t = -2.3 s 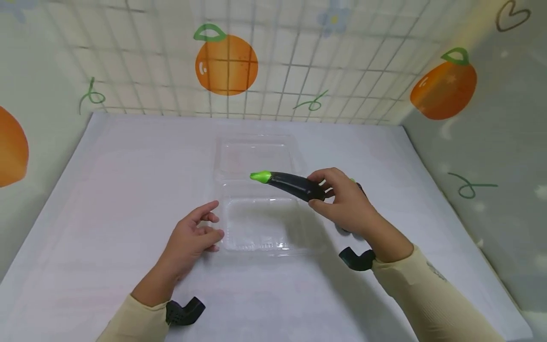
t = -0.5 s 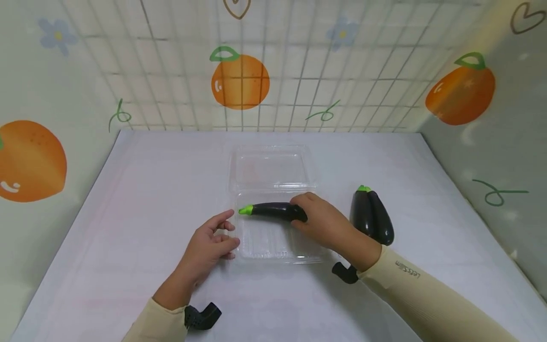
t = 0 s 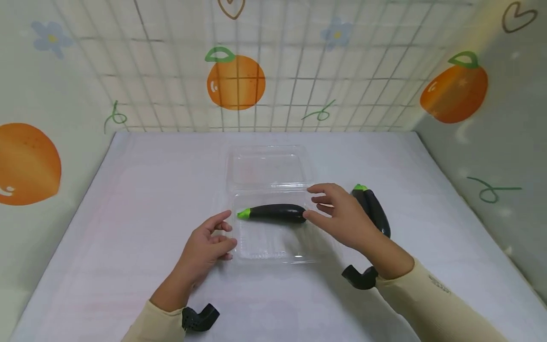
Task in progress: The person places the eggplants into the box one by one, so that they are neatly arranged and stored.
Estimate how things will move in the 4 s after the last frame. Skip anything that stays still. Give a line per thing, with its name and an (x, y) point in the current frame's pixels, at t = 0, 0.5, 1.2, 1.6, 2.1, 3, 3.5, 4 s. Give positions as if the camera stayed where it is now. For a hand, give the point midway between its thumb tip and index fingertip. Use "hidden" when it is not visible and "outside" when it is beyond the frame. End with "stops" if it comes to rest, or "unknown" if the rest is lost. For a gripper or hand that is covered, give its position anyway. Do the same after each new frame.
dark purple eggplant with green stem: (379, 213) (379, 213) (379, 213) (379, 213) (379, 213) (389, 211) (370, 192) (322, 195)
right hand: (323, 201) (379, 201) (400, 217) (397, 218) (396, 216) (407, 213) (391, 202) (348, 205)

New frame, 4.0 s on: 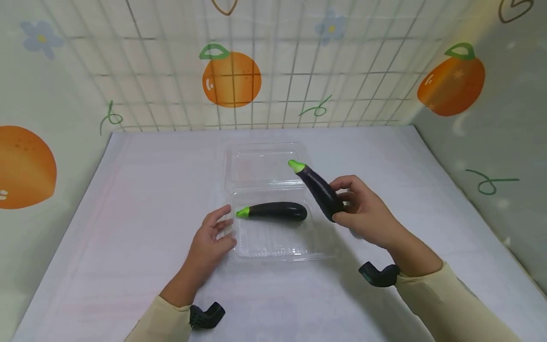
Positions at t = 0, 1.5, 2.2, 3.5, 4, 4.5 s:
dark purple eggplant with green stem: (320, 191) (277, 217) (278, 221) stops
right hand: (346, 200) (308, 216) (330, 202) (377, 208) (375, 214) (376, 216)

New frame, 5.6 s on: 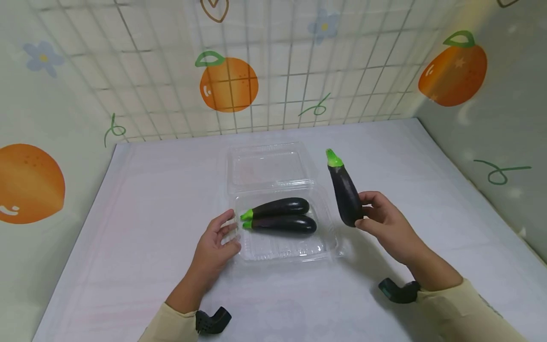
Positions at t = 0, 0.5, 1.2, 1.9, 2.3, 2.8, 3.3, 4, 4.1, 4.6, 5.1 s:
dark purple eggplant with green stem: (344, 189) (312, 209) (277, 237) (277, 242) stops
right hand: (367, 209) (344, 222) (319, 235) (316, 233) (323, 221) (329, 212) (348, 199) (348, 187) (345, 185) (335, 182) (331, 178)

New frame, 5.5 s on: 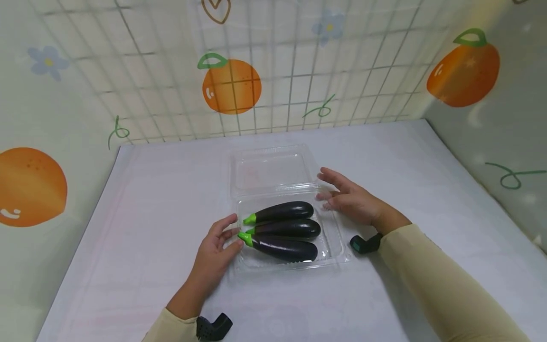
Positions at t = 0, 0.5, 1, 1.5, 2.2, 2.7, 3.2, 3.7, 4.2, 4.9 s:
clear plastic clamshell box: (279, 209) (279, 209) (279, 202) (282, 208) (287, 224) (286, 229) (287, 233) (291, 243) (287, 237) (278, 216)
dark purple eggplant with green stem: (281, 211) (281, 211) (281, 211) (281, 211) (281, 211) (281, 211) (282, 215) (286, 223) (283, 219) (274, 200)
dark purple eggplant with green stem: (285, 228) (285, 228) (285, 228) (285, 228) (285, 228) (285, 228) (286, 233) (292, 242) (287, 236) (278, 218)
dark purple eggplant with green stem: (281, 248) (281, 248) (281, 248) (281, 248) (281, 248) (281, 248) (279, 252) (280, 260) (277, 254) (271, 234)
left hand: (259, 226) (259, 227) (258, 226) (259, 227) (259, 226) (252, 223) (252, 229) (250, 235) (247, 232) (248, 229)
right hand: (337, 185) (336, 189) (338, 185) (340, 191) (345, 199) (350, 205) (352, 216) (361, 236) (354, 238) (343, 224)

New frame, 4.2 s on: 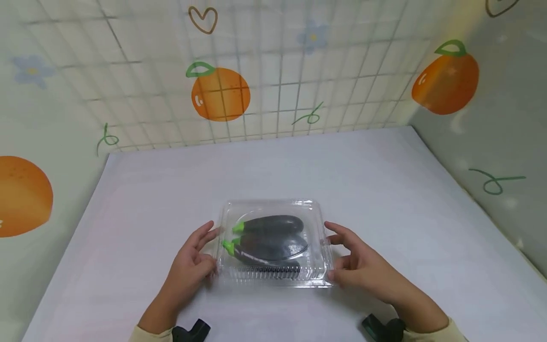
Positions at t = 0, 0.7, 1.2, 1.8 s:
clear plastic clamshell box: (273, 244) (265, 223) stops
dark purple eggplant with green stem: (271, 225) (262, 207) stops
dark purple eggplant with green stem: (273, 243) (265, 225) (264, 223) (263, 220)
dark purple eggplant with green stem: (264, 261) (258, 241) (258, 239) (257, 236)
right hand: (340, 244) (330, 230) (330, 227) (328, 225)

